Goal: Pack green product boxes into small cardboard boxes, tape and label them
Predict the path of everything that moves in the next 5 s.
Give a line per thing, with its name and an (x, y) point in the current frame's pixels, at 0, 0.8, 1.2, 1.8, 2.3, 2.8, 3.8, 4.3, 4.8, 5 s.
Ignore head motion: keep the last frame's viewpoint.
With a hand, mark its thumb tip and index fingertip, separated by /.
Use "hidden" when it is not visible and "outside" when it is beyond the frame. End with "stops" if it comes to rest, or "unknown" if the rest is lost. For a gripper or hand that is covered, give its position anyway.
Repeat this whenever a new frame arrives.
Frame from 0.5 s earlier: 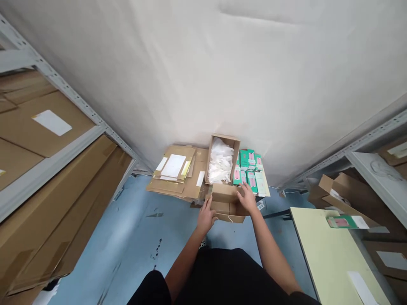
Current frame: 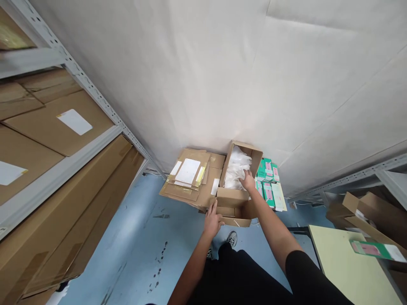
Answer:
small cardboard box: (233, 209) (234, 206) (235, 210) (270, 221) (348, 275) (394, 303) (388, 289) (388, 289) (388, 289) (394, 295)
green product box: (376, 250) (376, 250) (376, 250) (376, 250) (376, 250) (376, 250) (362, 227) (376, 240) (376, 292) (375, 291)
white padding sheet: hidden (246, 174) (239, 204) (269, 226) (349, 283) (394, 301) (393, 288) (393, 288) hidden hidden
left hand: (222, 223)/(222, 222) (224, 216)/(224, 214) (226, 219)/(225, 216) (254, 231)/(255, 231) (323, 270)/(322, 271) (360, 281)/(365, 284) (376, 230)/(376, 222) (390, 225)/(387, 218) unknown
right hand: (241, 179)/(244, 170) (245, 172)/(243, 173) (238, 213)/(237, 204) (283, 233)/(282, 224) outside/(391, 303) outside (391, 239)/(380, 234) outside/(404, 259) outside outside

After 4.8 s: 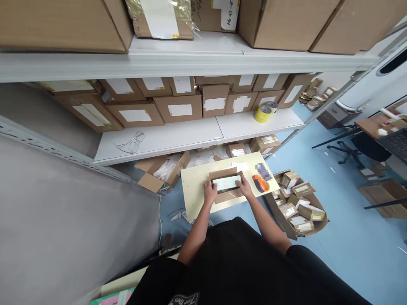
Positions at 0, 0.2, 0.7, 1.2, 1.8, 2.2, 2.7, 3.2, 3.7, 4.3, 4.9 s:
small cardboard box: (226, 186) (228, 184) (228, 182) (239, 200) (232, 278) outside outside outside outside outside (241, 271)
green product box: (226, 182) (227, 183) (228, 184) (237, 202) (232, 274) outside outside outside outside outside (241, 269)
white padding sheet: hidden hidden hidden hidden hidden hidden hidden outside outside outside (244, 276)
right hand: (237, 180)/(238, 174) (240, 181)/(242, 173) (244, 190)/(242, 180) (254, 198)/(248, 190) (240, 261)/(229, 256) outside outside outside outside outside (253, 252)/(242, 244)

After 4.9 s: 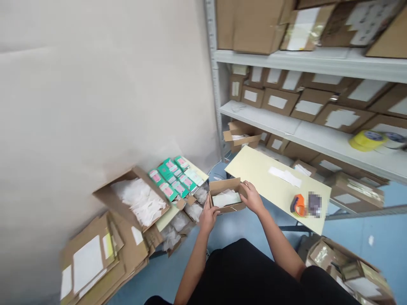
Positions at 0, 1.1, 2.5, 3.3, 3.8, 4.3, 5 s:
small cardboard box: (226, 196) (267, 167) (266, 168) (269, 173) (273, 178) stops
green product box: (226, 201) (265, 168) hidden hidden hidden hidden hidden
white padding sheet: (226, 197) (266, 166) (266, 167) hidden hidden hidden hidden
orange and blue tape dispenser: (298, 205) (298, 205) (298, 205) (296, 198) (293, 203) (290, 181) (282, 181)
left hand: (217, 212)/(220, 210) (254, 171)/(257, 168) (257, 164)/(258, 156) (264, 176)/(265, 170) (262, 185)/(269, 173) (262, 184)/(270, 173) (270, 173)/(275, 169)
right hand: (241, 195)/(240, 184) (273, 179)/(279, 172) (274, 178)/(281, 178) (296, 192)/(301, 190) (290, 197)/(292, 200) (293, 180)/(294, 180) (285, 180)/(284, 182)

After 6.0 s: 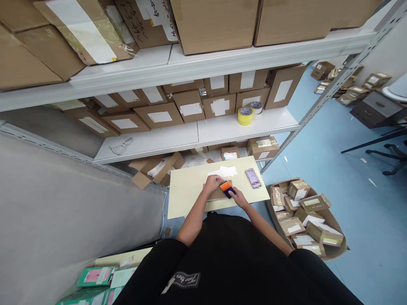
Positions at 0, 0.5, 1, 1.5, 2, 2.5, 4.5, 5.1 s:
small cardboard box: (218, 191) (218, 191) (218, 191) (218, 191) (218, 191) (219, 190) (210, 193) hidden
orange and blue tape dispenser: (228, 189) (228, 186) (220, 189) (220, 189) (219, 189) (219, 189) (206, 190) (207, 189)
left hand: (224, 180)/(224, 182) (200, 178)/(201, 179) (196, 189)/(197, 194) (202, 189)/(203, 194) (202, 190)/(202, 192) (207, 188)/(207, 191) (200, 185)/(201, 183) unknown
right hand: (229, 191)/(229, 192) (230, 188)/(234, 190) (220, 191)/(225, 188) (220, 191)/(224, 187) (220, 189)/(224, 187) (219, 189)/(225, 187) (208, 188)/(218, 188) (208, 188)/(217, 190)

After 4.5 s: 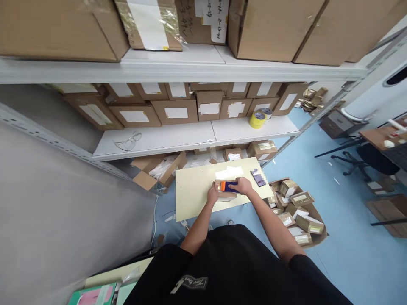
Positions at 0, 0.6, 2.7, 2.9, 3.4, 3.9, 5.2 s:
small cardboard box: (226, 191) hidden hidden (215, 188) (217, 187) (217, 188) (209, 185)
orange and blue tape dispenser: (228, 186) (227, 186) (210, 187) (217, 186) (241, 190) (245, 186) (249, 186)
right hand: (229, 185)/(237, 185) (227, 185)/(234, 187) (210, 186)/(215, 182) (218, 185)/(224, 182) (240, 189)/(246, 187) (246, 193)/(245, 188) (224, 191)/(224, 182)

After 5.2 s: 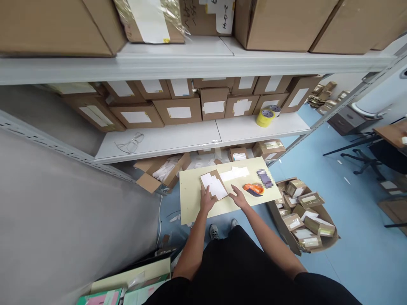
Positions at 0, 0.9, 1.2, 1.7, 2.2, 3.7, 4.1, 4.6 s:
white shipping label: (227, 175) (228, 173) (231, 169) (247, 167) (254, 166) (222, 166) (226, 165) (226, 167)
white label strip: (241, 172) (243, 170) (245, 167) (256, 165) (264, 165) (254, 168) stops
left hand: (218, 197)/(209, 185) (223, 192)/(208, 179) (223, 193)/(207, 180) (246, 163)/(245, 161) (252, 165)/(248, 166) (229, 170)/(224, 170) (232, 168)/(227, 167) (232, 170)/(228, 169)
right hand: (230, 193)/(230, 184) (232, 174)/(234, 174) (238, 170)/(239, 171) (258, 166)/(259, 169) (266, 164)/(266, 168) (238, 170)/(237, 172) (240, 172)/(239, 174) (241, 174)/(240, 176)

